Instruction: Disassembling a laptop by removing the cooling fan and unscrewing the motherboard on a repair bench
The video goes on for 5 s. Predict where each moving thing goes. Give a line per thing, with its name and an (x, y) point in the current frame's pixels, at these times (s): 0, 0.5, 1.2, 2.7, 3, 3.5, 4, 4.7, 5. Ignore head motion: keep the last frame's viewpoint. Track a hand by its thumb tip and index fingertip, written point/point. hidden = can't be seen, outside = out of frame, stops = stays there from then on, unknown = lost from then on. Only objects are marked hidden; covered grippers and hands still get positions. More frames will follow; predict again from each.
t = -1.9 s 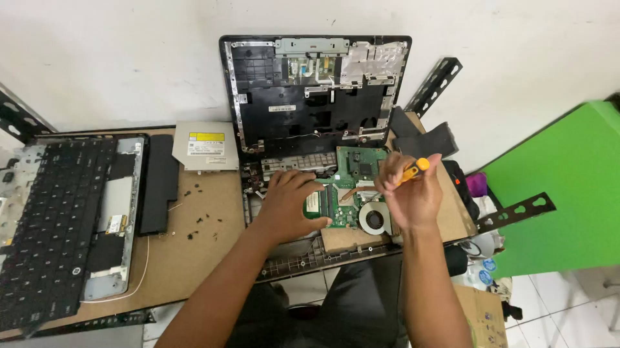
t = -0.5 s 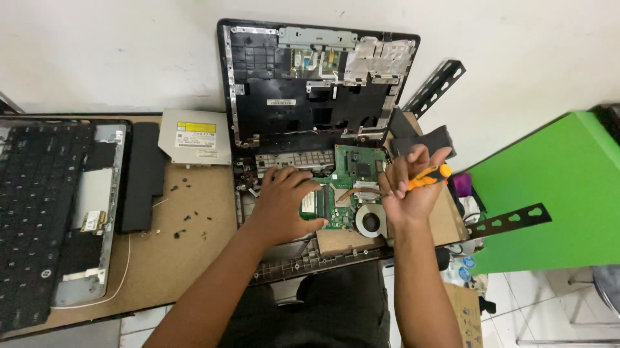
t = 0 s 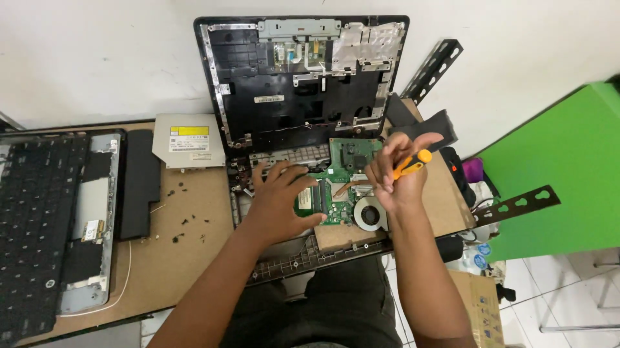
orange and black screwdriver: (405, 168) (396, 175) (399, 169) (394, 144) (385, 153) (387, 156) (393, 160) (392, 158) (383, 167)
green laptop motherboard: (341, 187) (335, 206) stops
left hand: (323, 216)/(315, 184) (379, 196)/(384, 153) (423, 169)/(416, 162) (394, 149)/(405, 133) (401, 158)/(406, 143) (405, 160)/(397, 142) (404, 165)/(410, 149) (401, 164)/(406, 146) (409, 176)/(415, 148)
right hand: (437, 138)/(390, 150) (419, 140)/(370, 148) (400, 174)/(386, 161) (378, 156)/(384, 147) (374, 169)/(373, 155) (389, 178)/(377, 151) (400, 188)/(376, 151) (395, 180)/(378, 157) (388, 177)/(379, 165)

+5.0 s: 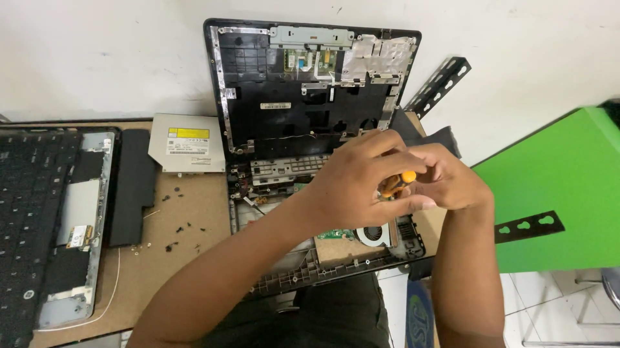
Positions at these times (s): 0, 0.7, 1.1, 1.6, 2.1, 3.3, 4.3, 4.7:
orange and black screwdriver: (395, 186) (399, 175) (409, 178) (403, 176) (410, 170) (401, 143) (427, 155) (442, 160)
left hand: (425, 198)/(432, 169) (415, 186)/(426, 152) (406, 186)/(423, 159) (371, 204)/(384, 171) (352, 212)/(357, 200) (241, 196)/(242, 214) (175, 276)/(181, 275) (235, 242)/(233, 231)
right hand: (397, 195)/(389, 182) (392, 196)/(383, 173) (401, 195)/(386, 168) (396, 188)/(390, 173) (403, 184)/(398, 165) (405, 150)/(401, 133) (436, 155)/(432, 141) (448, 160)/(458, 129)

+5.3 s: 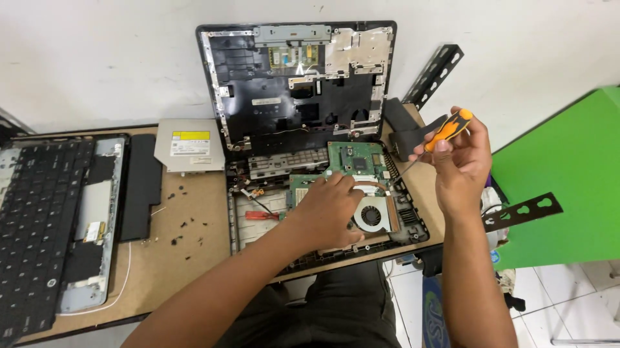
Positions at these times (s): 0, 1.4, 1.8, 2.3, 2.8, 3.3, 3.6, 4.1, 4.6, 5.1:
orange and black screwdriver: (436, 141) (457, 142) (391, 160) (392, 158) (396, 154) (378, 161) (391, 157) (370, 153) (365, 157) (360, 160)
silver laptop cooling fan: (371, 216) (360, 184) (358, 181) (363, 178) (367, 176) (352, 183) (348, 180) (347, 176) (341, 169) (226, 128)
green laptop motherboard: (349, 176) (349, 176) (349, 176) (345, 160) (339, 168) (338, 162) (355, 163) (348, 202) (348, 201) (341, 189)
left hand: (359, 237)/(357, 199) (354, 204)/(348, 163) (354, 198)/(347, 158) (347, 194)/(349, 154) (339, 189)/(344, 163) (348, 199)/(348, 155) (347, 197)/(340, 156) (354, 196)/(338, 149) (348, 194)/(328, 146) (247, 143)/(207, 109)
right hand: (441, 137)/(458, 111) (470, 131)/(468, 119) (374, 164)/(372, 149) (378, 163)/(377, 154) (381, 159)/(382, 151) (364, 168)/(364, 160) (378, 160)/(376, 147) (370, 157)/(367, 146) (365, 182)/(363, 167) (365, 167)/(359, 155)

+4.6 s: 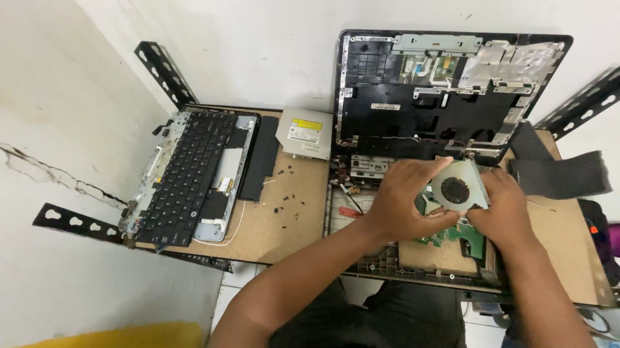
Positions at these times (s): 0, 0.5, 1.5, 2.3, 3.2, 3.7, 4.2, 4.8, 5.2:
orange and black screwdriver: (479, 181) (471, 183) (474, 184) (492, 181) (506, 178) (522, 180) (526, 178) (560, 191) (523, 193)
silver laptop cooling fan: (457, 188) (351, 127) (308, 136) (314, 138) stops
green laptop motherboard: (446, 222) (441, 208) (444, 207) (444, 210) (460, 209) (469, 208) (465, 204) (465, 201) (466, 198)
left hand: (458, 215)/(449, 162) (371, 143)/(346, 106) (320, 152)/(303, 122) (340, 139)/(331, 116) (447, 218)/(449, 207) (458, 222)/(460, 212) (455, 223)/(451, 218) (460, 226)/(452, 218) (463, 228)/(453, 218)
right hand: (470, 207)/(473, 192) (476, 192)/(472, 178) (477, 189)/(473, 178) (493, 186)/(492, 177) (510, 183)/(507, 171) (521, 176)/(516, 169) (517, 181)/(515, 172) (546, 190)/(549, 181) (511, 199)/(506, 188)

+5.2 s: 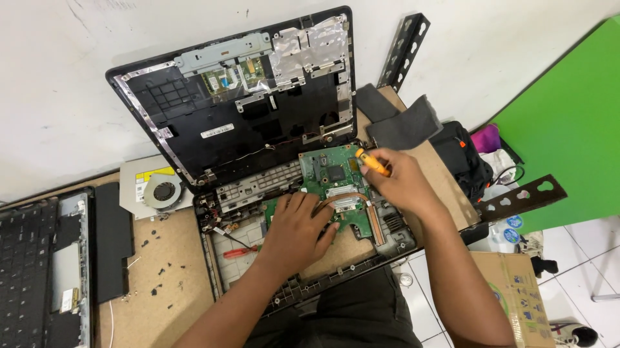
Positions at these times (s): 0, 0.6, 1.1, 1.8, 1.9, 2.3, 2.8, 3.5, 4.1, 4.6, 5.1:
orange and black screwdriver: (375, 164) (370, 167) (370, 166) (378, 128) (382, 121) (409, 138) (410, 147) (393, 151) (393, 165) (390, 163) (395, 166)
right hand: (368, 175)/(362, 165) (355, 179)/(357, 161) (355, 180)/(356, 164) (376, 135)/(382, 115) (379, 131)/(384, 114) (412, 142)/(436, 113) (414, 146)/(435, 112) (393, 155)/(407, 117) (379, 170)/(399, 141) (372, 170)/(387, 148) (374, 173)/(387, 153)

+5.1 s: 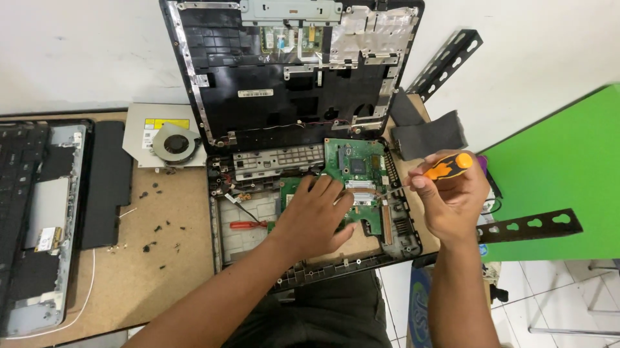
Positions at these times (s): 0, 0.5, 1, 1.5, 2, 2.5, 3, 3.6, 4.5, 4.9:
orange and black screwdriver: (437, 172) (428, 176) (422, 173) (426, 174) (425, 175) (431, 174) (430, 171) (434, 171) (435, 166) (454, 155)
right hand: (414, 174)/(430, 158) (405, 176)/(418, 166) (404, 174)/(413, 164) (406, 176)/(430, 163) (405, 180)/(425, 168) (412, 181)/(423, 174) (415, 181)/(423, 174) (421, 179)/(422, 171) (433, 168)/(417, 172) (451, 156)/(438, 151)

